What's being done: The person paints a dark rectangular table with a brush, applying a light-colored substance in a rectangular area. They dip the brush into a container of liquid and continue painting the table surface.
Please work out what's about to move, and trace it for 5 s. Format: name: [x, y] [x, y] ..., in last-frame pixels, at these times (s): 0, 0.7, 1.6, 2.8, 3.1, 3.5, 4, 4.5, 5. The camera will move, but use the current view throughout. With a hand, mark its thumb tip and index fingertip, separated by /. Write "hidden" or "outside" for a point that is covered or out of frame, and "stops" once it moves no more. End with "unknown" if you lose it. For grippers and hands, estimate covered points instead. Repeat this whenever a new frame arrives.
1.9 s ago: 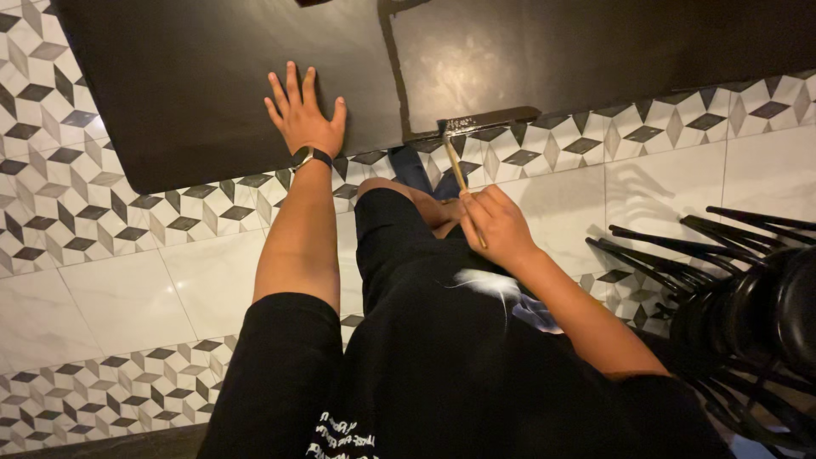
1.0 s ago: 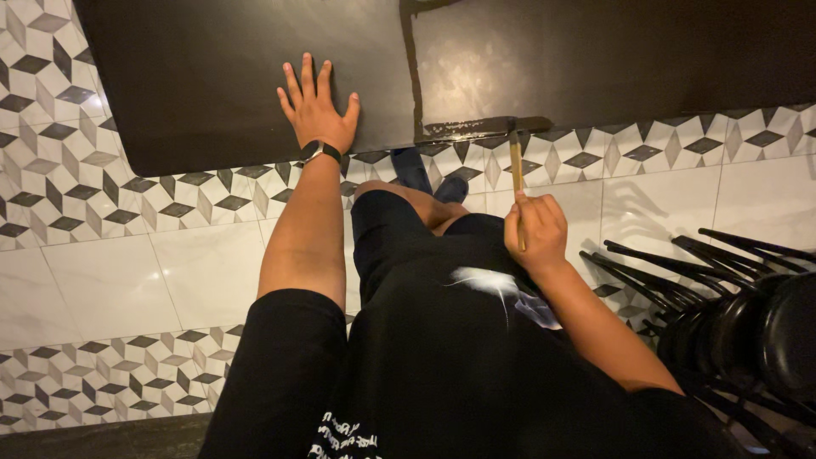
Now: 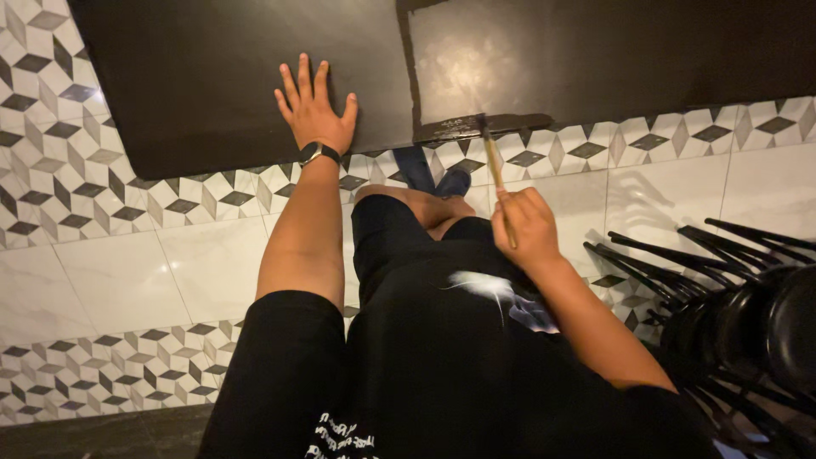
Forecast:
wooden-handled paintbrush: [498, 182] [547, 179] [461, 201] [560, 192] [575, 189] [582, 189] [507, 197] [478, 205] [475, 201]
left hand: [351, 99]/[324, 63] [357, 107]/[328, 73] [356, 120]/[328, 85] [362, 130]/[330, 97] stops
right hand: [501, 206]/[500, 190] [542, 200]/[546, 185] [467, 228]/[461, 208] [564, 208]/[562, 198] [577, 204]/[578, 196] [586, 208]/[586, 198] [512, 219]/[510, 213] [489, 228]/[483, 216] [483, 220]/[480, 213]

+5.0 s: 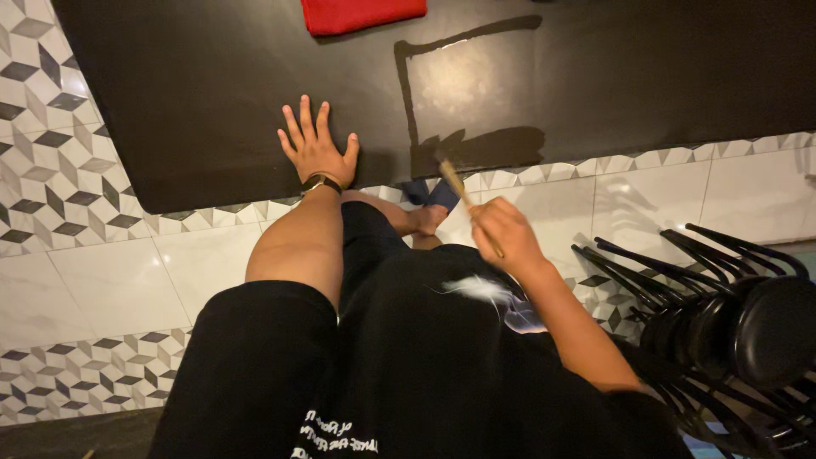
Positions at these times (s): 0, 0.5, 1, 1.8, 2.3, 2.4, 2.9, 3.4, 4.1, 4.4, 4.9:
wooden-handled paintbrush: [468, 204] [522, 190] [533, 187] [496, 173] [472, 193] [471, 191] [493, 178] [497, 165] stops
right hand: [475, 223]/[472, 216] [521, 208]/[519, 202] [534, 205]/[534, 203] [502, 196]/[498, 185] [485, 217]/[476, 201] [484, 217]/[475, 201] [513, 194]/[509, 179] [516, 173]/[514, 159] [508, 181]/[502, 170] [504, 179]/[501, 169] [508, 175]/[505, 163]

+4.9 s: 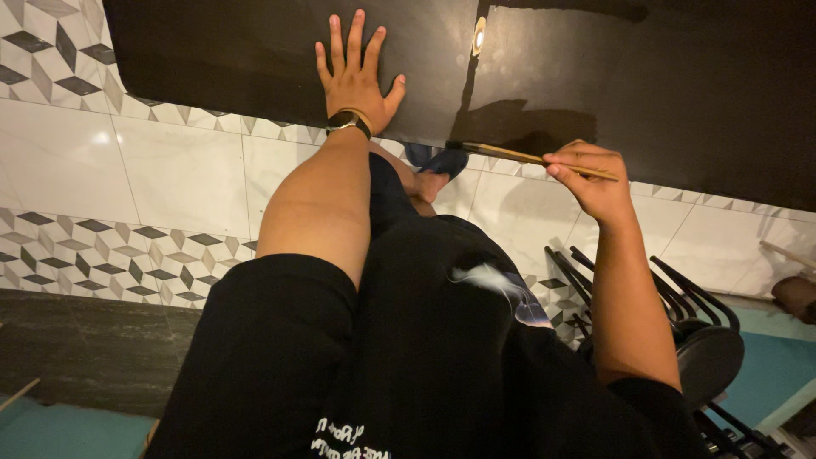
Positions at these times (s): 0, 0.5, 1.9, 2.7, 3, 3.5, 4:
wooden-handled paintbrush: [533, 159] [538, 152] [552, 85] [560, 50] [563, 39] stops
right hand: [547, 170]/[548, 156] [552, 163]/[553, 150] [571, 97]/[575, 83] [582, 64]/[587, 48] [584, 54]/[589, 38] stops

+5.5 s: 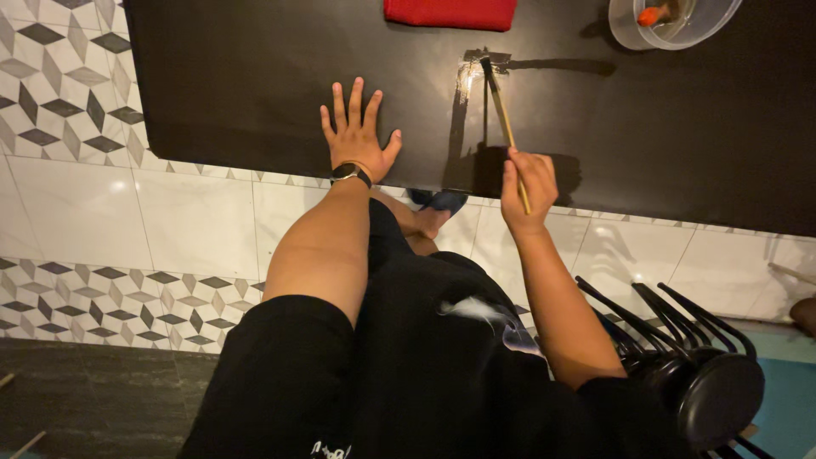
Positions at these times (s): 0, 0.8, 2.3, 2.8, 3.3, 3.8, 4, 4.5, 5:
wooden-handled paintbrush: [507, 135] [547, 131] [606, 190] [593, 252] [592, 272] [587, 271] stops
right hand: [510, 161]/[512, 151] [541, 154]/[544, 146] [599, 208]/[603, 201] [589, 268]/[593, 264] [588, 284]/[592, 280] [584, 285]/[587, 279] [584, 285]/[589, 280] [585, 284]/[588, 279] [579, 279]/[582, 275]

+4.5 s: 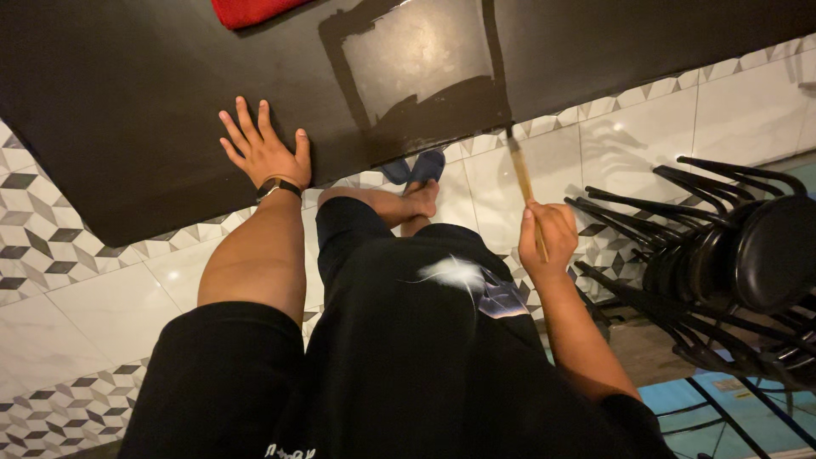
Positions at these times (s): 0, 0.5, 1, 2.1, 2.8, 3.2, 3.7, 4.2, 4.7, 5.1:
wooden-handled paintbrush: [527, 194] [523, 191] [509, 177] [499, 146] [454, 158] [530, 141] [519, 138] [513, 136] [528, 142] [440, 179]
right hand: [530, 209]/[529, 202] [522, 206]/[521, 200] [512, 195]/[511, 188] [504, 165]/[503, 158] [468, 176]/[465, 171] [532, 155]/[530, 150] [524, 160]/[524, 152] [513, 155]/[514, 148] [530, 161]/[531, 153] [454, 196]/[453, 191]

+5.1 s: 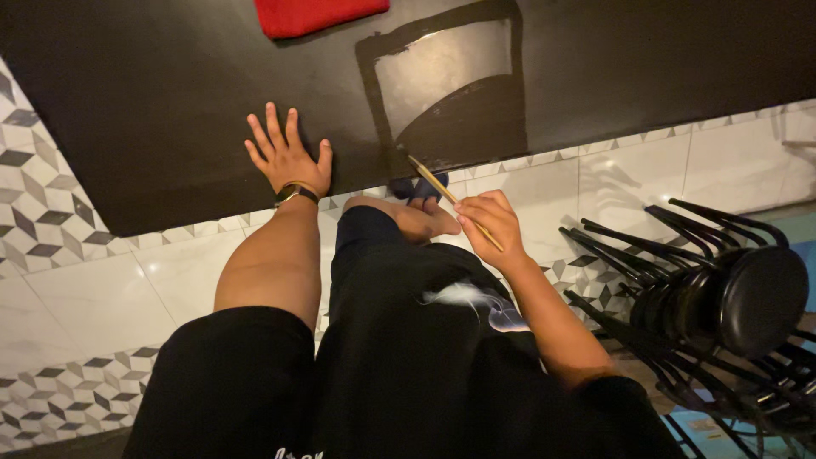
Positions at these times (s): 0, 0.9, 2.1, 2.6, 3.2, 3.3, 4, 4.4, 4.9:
wooden-handled paintbrush: [450, 198] [483, 162] [499, 136] [459, 167] [439, 175] [427, 179] [520, 117] [448, 153] [480, 138]
right hand: [463, 215]/[462, 210] [489, 184]/[489, 180] [501, 152]/[500, 147] [467, 190]/[464, 182] [446, 196]/[442, 186] [432, 199]/[429, 190] [519, 141]/[520, 133] [454, 173]/[453, 166] [481, 156]/[480, 149]

